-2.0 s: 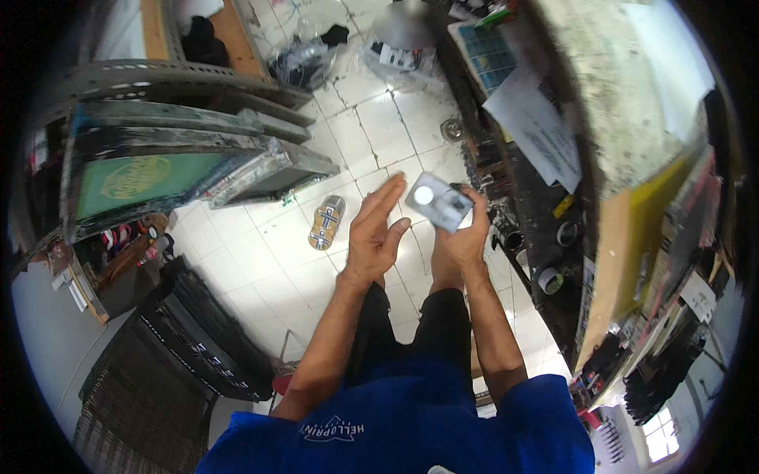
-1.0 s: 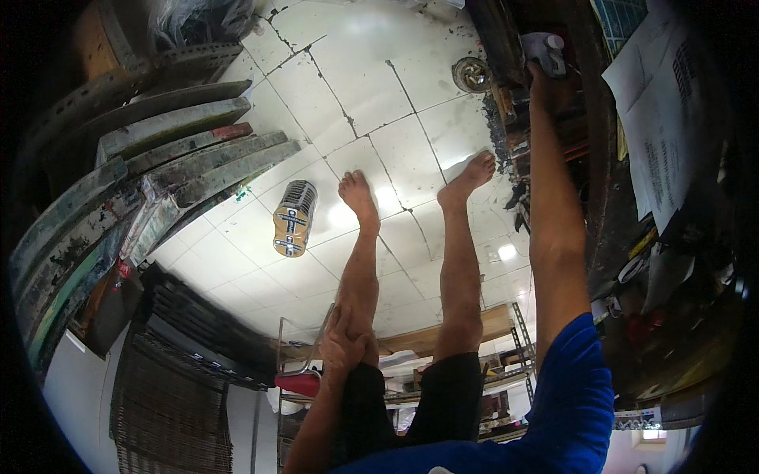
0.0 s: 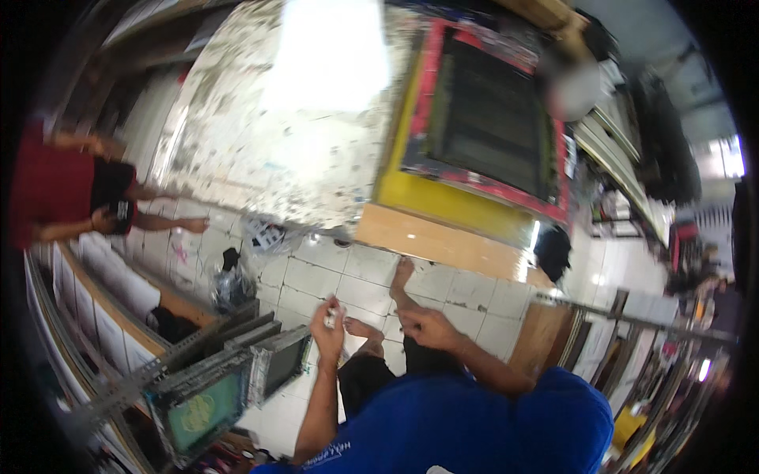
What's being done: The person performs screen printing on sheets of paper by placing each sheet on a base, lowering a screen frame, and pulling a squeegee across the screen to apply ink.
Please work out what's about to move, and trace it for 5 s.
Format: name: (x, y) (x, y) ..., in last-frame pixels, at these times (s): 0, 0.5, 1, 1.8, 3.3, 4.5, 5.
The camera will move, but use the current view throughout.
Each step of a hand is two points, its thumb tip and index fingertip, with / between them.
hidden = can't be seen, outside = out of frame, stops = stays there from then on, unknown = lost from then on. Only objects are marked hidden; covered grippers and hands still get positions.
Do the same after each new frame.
white plastic jug: hidden (581, 94) (581, 94) (584, 97) (560, 116) (582, 92) (582, 92)
small green ink cup: hidden hidden (561, 154) hidden hidden (562, 202) (572, 193)
left hand: (343, 310)/(335, 298) (395, 189)/(375, 157) (394, 187)/(368, 152) (404, 185)/(363, 153) (406, 187)/(369, 156) (399, 183)/(363, 148) (402, 187)/(370, 154)
right hand: (406, 330)/(399, 310) (573, 193)/(579, 184) (559, 153)/(560, 148) (577, 94)/(597, 101) (569, 123)/(567, 102) (571, 201)/(572, 196) (514, 146)/(516, 121)

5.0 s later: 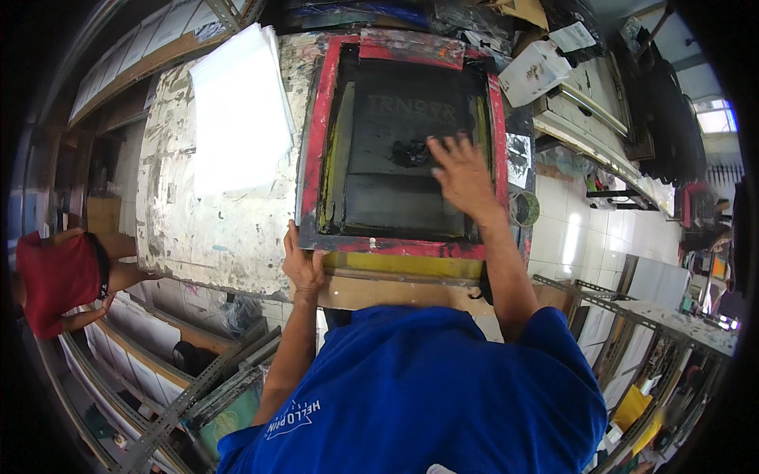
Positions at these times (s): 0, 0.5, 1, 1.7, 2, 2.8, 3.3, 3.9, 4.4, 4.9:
left hand: (324, 244)/(289, 220) (329, 248)/(292, 222) (323, 246)/(292, 222) (313, 235)/(281, 207) (315, 230)/(283, 204) (322, 226)/(291, 202) (323, 226)/(294, 203) (330, 235)/(299, 208) (334, 235)/(302, 207) (332, 239)/(298, 213)
right hand: (440, 169)/(439, 138) (416, 119)/(436, 102) (425, 111)/(452, 99) (368, 144)/(394, 127) (407, 156)/(431, 144) (338, 194)/(362, 172) (336, 186)/(357, 162) (344, 204)/(364, 182) (360, 214)/(380, 193) (451, 120)/(470, 108)

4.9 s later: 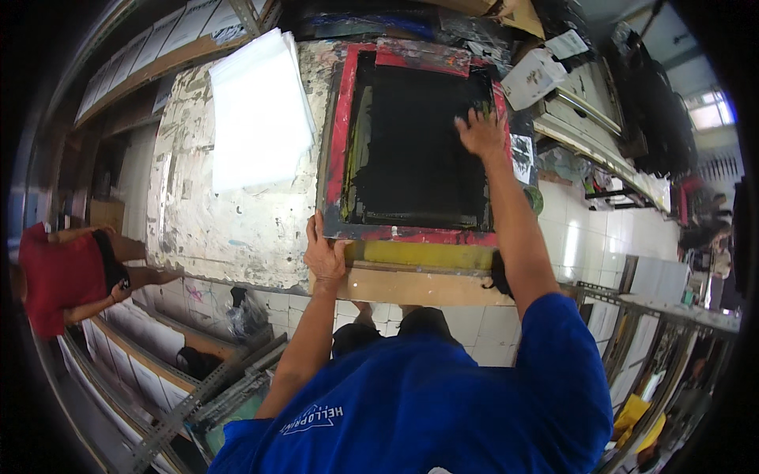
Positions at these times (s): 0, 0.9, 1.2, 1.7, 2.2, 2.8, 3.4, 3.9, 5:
right hand: (458, 123)/(474, 112) (362, 199)/(358, 178) (378, 125)/(384, 108) (371, 107)/(381, 94) (370, 138)/(382, 121) (361, 206)/(369, 183) (469, 121)/(473, 106) (525, 143)/(528, 134) (471, 125)/(468, 115)

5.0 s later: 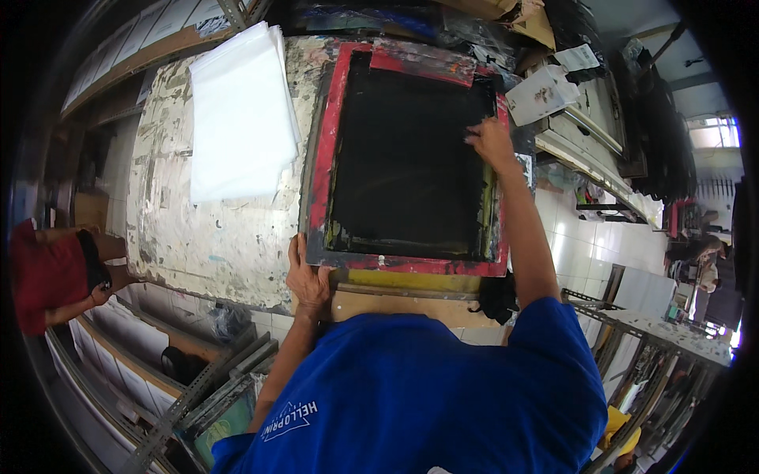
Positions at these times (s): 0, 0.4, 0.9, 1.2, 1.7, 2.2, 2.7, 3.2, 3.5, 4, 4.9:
red ink-stained squeegee: (422, 62) (422, 62) (422, 62) (422, 62) (422, 62) (422, 62) (422, 62) (422, 62) (416, 58) (417, 97) (424, 65)
right hand: (471, 139)/(469, 128) (478, 144)/(476, 129) (480, 138)/(472, 122) (478, 110)/(477, 99) (478, 106)/(479, 98) (528, 162)/(533, 154) (500, 288)/(510, 273) (517, 250)/(526, 247) (429, 76)/(438, 37) (417, 108)/(406, 62) (415, 76)/(409, 39)

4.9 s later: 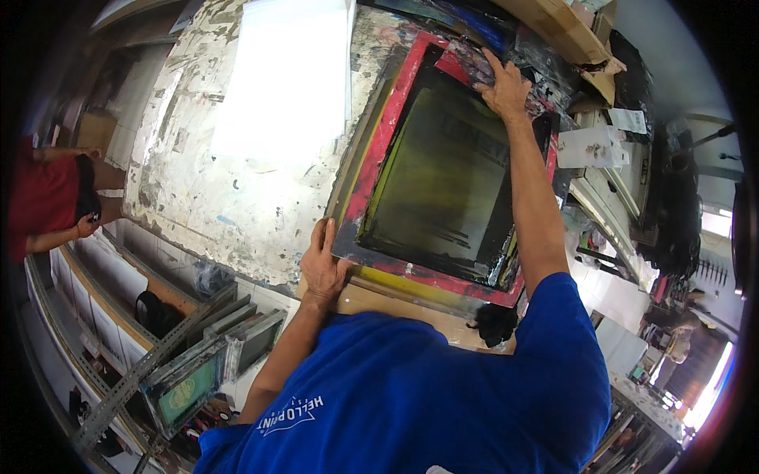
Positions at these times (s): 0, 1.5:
red ink-stained squeegee: (493, 81) (445, 235)
right hand: (479, 87)/(486, 49) (437, 251)/(440, 196)

